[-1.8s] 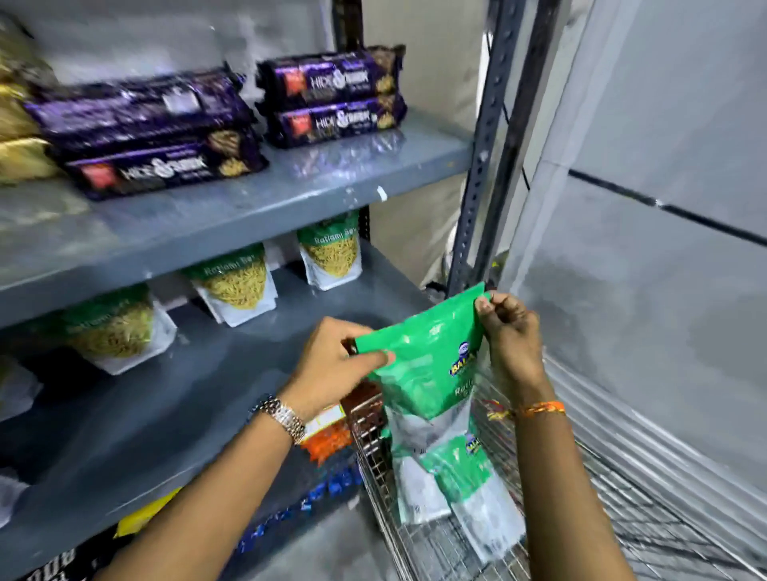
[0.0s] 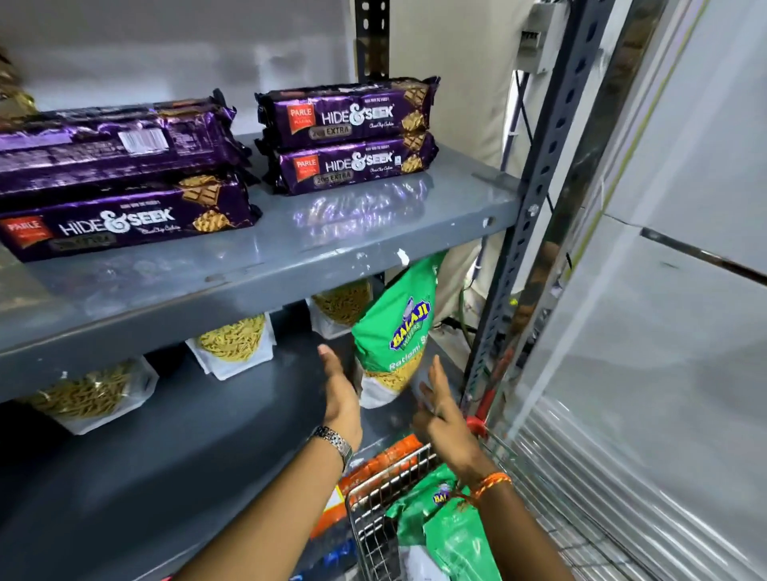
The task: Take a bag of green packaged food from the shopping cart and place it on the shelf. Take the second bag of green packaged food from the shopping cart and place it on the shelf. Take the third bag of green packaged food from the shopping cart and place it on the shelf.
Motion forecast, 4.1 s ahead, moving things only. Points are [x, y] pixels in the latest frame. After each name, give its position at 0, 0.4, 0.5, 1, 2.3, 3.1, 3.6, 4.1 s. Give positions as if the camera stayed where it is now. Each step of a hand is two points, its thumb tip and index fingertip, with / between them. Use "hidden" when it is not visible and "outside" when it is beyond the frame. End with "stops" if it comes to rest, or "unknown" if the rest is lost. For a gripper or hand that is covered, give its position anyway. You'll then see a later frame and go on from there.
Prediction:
green Balaji Ratlami Sev bag: [461, 543] [490, 576] [489, 572] outside [262, 394] stops
green Balaji Ratlami Sev bag: [418, 517] [418, 517] [418, 517] [418, 517] [418, 517] [418, 517] [433, 542] [430, 545]
left hand: [322, 348]/[338, 357] [437, 525]/[441, 540] [442, 539]/[439, 552] [451, 535]/[452, 553] [220, 431]/[254, 434] [161, 430]/[216, 412] [402, 498]/[411, 507] [422, 521]/[425, 530]
right hand: [423, 428]/[431, 367] outside unknown

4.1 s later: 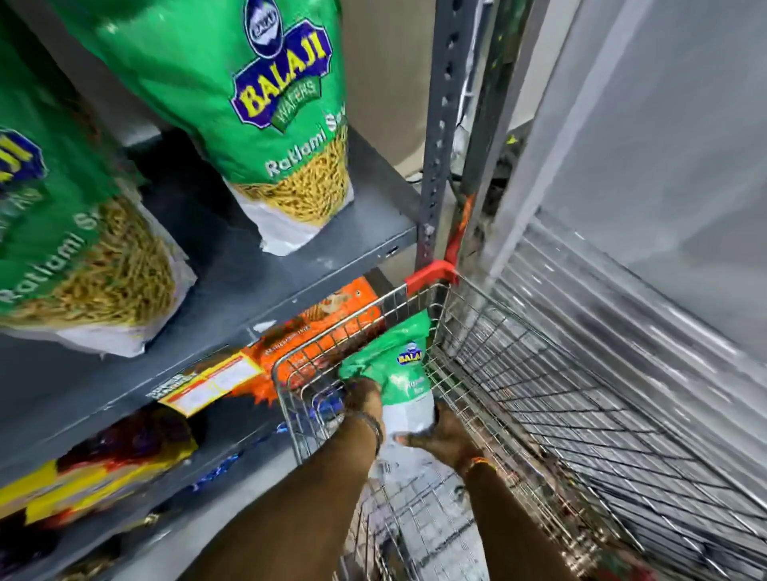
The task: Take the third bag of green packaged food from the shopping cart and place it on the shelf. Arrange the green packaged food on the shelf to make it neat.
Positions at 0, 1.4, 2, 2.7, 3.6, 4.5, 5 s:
green Balaji Ratlami Sev bag: [264, 108] [264, 108] [264, 108] [264, 108] [264, 108] [264, 108] [285, 119]
green Balaji Ratlami Sev bag: [66, 228] [66, 228] [66, 228] [66, 228] [37, 225] [1, 233] [1, 233]
green Balaji Ratlami Sev bag: [399, 395] outside outside outside outside outside outside
left hand: [379, 378]/[380, 387] outside outside outside outside outside outside
right hand: [406, 448]/[421, 418] outside outside outside [26, 339]/[95, 233] [187, 310]/[240, 248] [257, 243]/[343, 135]

